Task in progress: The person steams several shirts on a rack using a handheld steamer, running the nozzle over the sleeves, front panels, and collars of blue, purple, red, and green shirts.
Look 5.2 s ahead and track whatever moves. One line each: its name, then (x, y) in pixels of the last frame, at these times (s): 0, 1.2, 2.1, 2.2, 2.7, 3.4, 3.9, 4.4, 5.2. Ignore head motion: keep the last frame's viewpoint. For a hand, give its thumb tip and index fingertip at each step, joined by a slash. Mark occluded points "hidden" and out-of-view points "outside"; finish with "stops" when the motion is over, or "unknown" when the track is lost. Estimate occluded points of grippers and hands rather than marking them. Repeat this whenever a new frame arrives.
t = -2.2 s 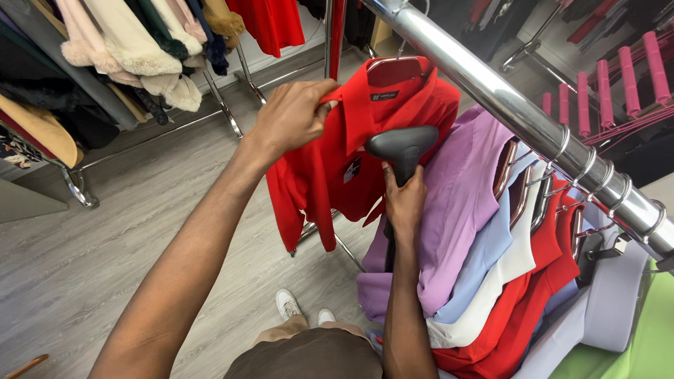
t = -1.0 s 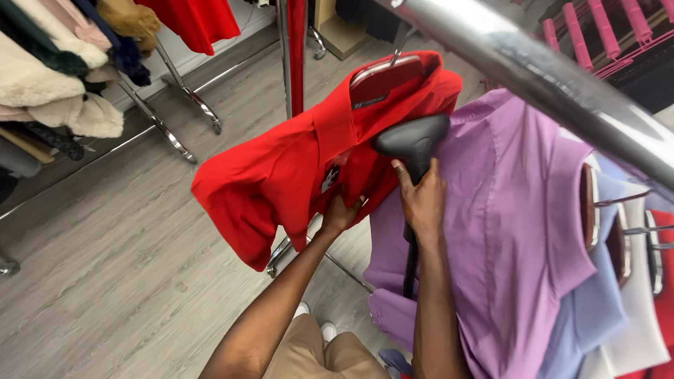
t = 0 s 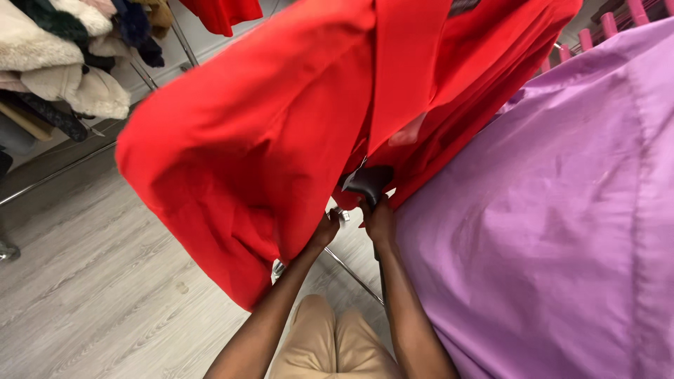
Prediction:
black handheld steamer nozzle: (368, 182) (518, 165) (511, 167) (508, 162) (473, 193) (447, 285) (424, 321) (398, 366) outside
red shirt with black neck label: (316, 126) (354, 201) (352, 167) (358, 167) (348, 177) (341, 197) (334, 207) (339, 200) (313, 256)
left hand: (333, 211)/(321, 200) (462, 243)/(442, 226) (421, 329)/(397, 315) (417, 341)/(395, 326) (406, 378)/(388, 372) outside outside outside outside
right hand: (358, 197)/(373, 201) (478, 184)/(512, 192) (477, 196)/(509, 199) (475, 192)/(509, 194) (444, 219)/(480, 231) (422, 314)/(462, 319) (404, 347)/(445, 350) outside outside

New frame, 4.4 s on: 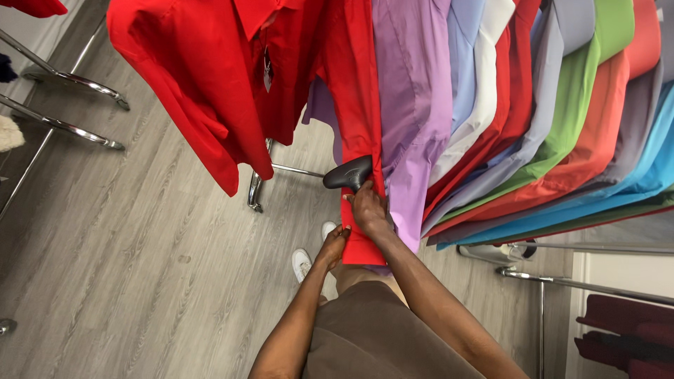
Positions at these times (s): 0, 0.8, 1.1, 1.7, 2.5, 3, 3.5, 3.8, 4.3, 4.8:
black handheld steamer nozzle: (350, 175) (358, 202) (356, 211) (347, 222) (338, 182) (338, 74) (362, 145) (464, 243) outside outside
red shirt with black neck label: (253, 68) (257, 94) (255, 96) (257, 104) (255, 75) (258, 52) (345, 77) stops
left hand: (351, 225)/(355, 224) (358, 248)/(361, 236) (349, 244)/(353, 238) (336, 244)/(335, 234) (338, 262)/(342, 250) (338, 268)/(342, 263) (307, 250)/(313, 249) (328, 182)/(331, 184) (407, 130)/(385, 109) outside
right hand: (348, 196)/(368, 187) (354, 222)/(372, 219) (352, 231)/(370, 228) (348, 241)/(362, 237) (335, 199)/(354, 195) (327, 100)/(353, 102) (357, 170)/(372, 163) (458, 266)/(464, 231) outside/(659, 331) outside

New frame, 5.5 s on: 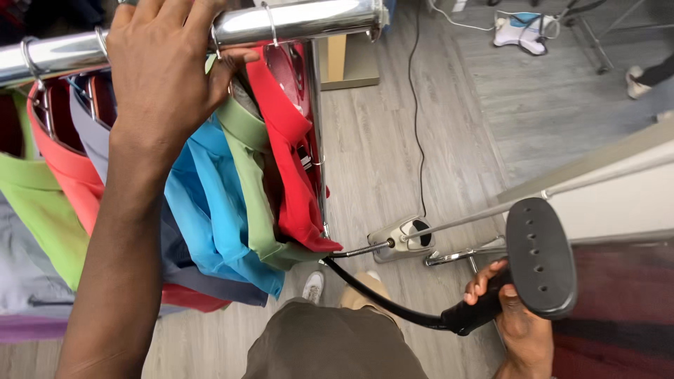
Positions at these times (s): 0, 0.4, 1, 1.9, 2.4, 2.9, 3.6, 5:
black handheld steamer nozzle: (537, 261) (491, 178) outside (399, 44) (409, 72) (417, 97) (219, 231) (102, 270)
red shirt with white neck label and black tag: (293, 147) (293, 147) (322, 149) (182, 157) (99, 181) (145, 196) (168, 188) (139, 177)
bunch of multicolored shirts on hangers: (179, 211) (179, 211) (153, 207) (26, 239) outside outside stops
left hand: (238, 54)/(221, 4) (284, 37)/outside (310, 130)/(313, 75) (88, 148)/(58, 94) (10, 188)/outside (83, 268)/(62, 267) (212, 320)/(216, 318) outside
right hand: (507, 289)/(491, 269) (479, 197)/(469, 204) outside outside/(362, 20) unknown

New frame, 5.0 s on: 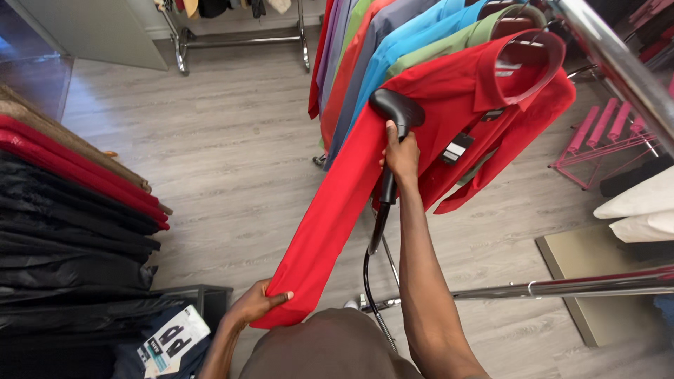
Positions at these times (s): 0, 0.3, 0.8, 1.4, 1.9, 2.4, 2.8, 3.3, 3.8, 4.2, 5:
black handheld steamer nozzle: (397, 112) (363, 133) (306, 180) (245, 231) (264, 209) (363, 153) (434, 112) (445, 113) (427, 117) (405, 132) (372, 169)
red shirt with white neck label and black tag: (453, 121) (444, 124) (429, 147) (412, 146) (409, 141) (445, 127) (452, 118) (464, 124) (446, 118) (434, 114) (425, 133)
left hand: (292, 293)/(288, 297) (270, 291)/(275, 287) (245, 276)/(249, 257) (230, 254)/(227, 232) (225, 272)/(225, 241) (258, 279)/(263, 265) (297, 212)/(293, 204) (391, 133)/(388, 124) (371, 122)/(374, 128) (363, 141)/(357, 134) (353, 162)/(348, 149)
right hand: (391, 121)/(393, 140) (355, 143)/(356, 163) (299, 191)/(304, 210) (242, 240)/(252, 257) (261, 222)/(272, 239) (356, 168)/(361, 185) (422, 129)/(430, 144) (440, 126)/(449, 134) (418, 129)/(428, 136) (398, 146)/(409, 150) (367, 183)/(380, 185)

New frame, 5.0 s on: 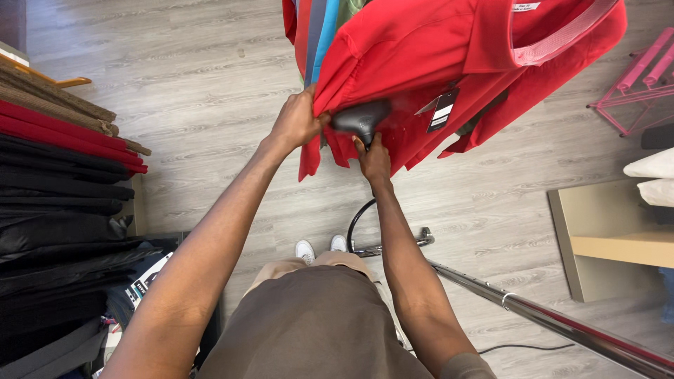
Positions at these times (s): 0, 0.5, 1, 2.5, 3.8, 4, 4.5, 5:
black handheld steamer nozzle: (361, 119) (361, 139) (377, 147) (450, 94) (482, 71) (477, 74) (436, 91) (404, 110)
red shirt with white neck label and black tag: (427, 79) (425, 82) (420, 83) (420, 75) (410, 71) (402, 67) (395, 64) (389, 52)
left hand: (328, 118)/(322, 99) (330, 129)/(326, 121) (323, 89)/(338, 102) (338, 91)/(317, 72) (434, 111)/(426, 91) (420, 108)/(409, 92) (386, 97)/(368, 89) (373, 77)/(356, 84)
right hand: (353, 138)/(370, 139) (353, 149)/(370, 150) (368, 164)/(378, 171) (431, 118)/(441, 128) (462, 97)/(472, 105) (457, 97)/(468, 107) (429, 107)/(441, 113) (395, 128)/(407, 134)

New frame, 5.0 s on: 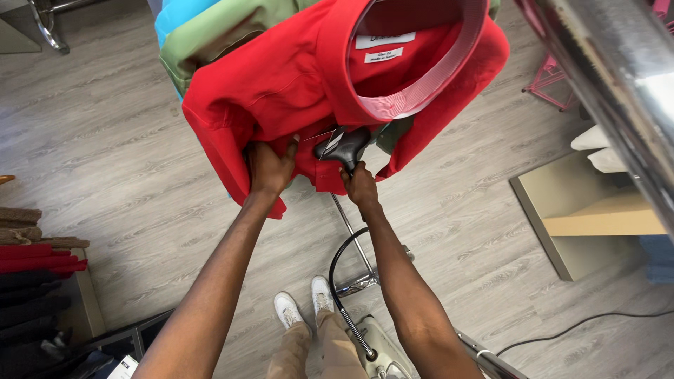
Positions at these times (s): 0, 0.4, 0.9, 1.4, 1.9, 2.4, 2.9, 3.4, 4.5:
black handheld steamer nozzle: (345, 148) (336, 168) (349, 161) (386, 133) (447, 122) (476, 114) (466, 119) (448, 149) (427, 190)
red shirt with white neck label and black tag: (305, 105) (305, 109) (312, 108) (324, 117) (325, 127) (333, 130) (329, 134) (331, 126) (325, 125)
left hand: (293, 136)/(280, 144) (292, 149)/(275, 151) (301, 158)/(278, 151) (332, 156)/(297, 154) (417, 175)/(409, 155) (446, 150)/(444, 148) (440, 218)/(441, 211) (434, 224)/(437, 213) (417, 254)/(419, 247)
right hand: (340, 170)/(355, 171) (340, 185)/(352, 185) (350, 180)/(362, 181) (379, 159)/(392, 157) (436, 152)/(451, 160) (467, 129)/(475, 144) (447, 153)/(466, 161) (436, 181)/(453, 185) (426, 216)/(435, 217)

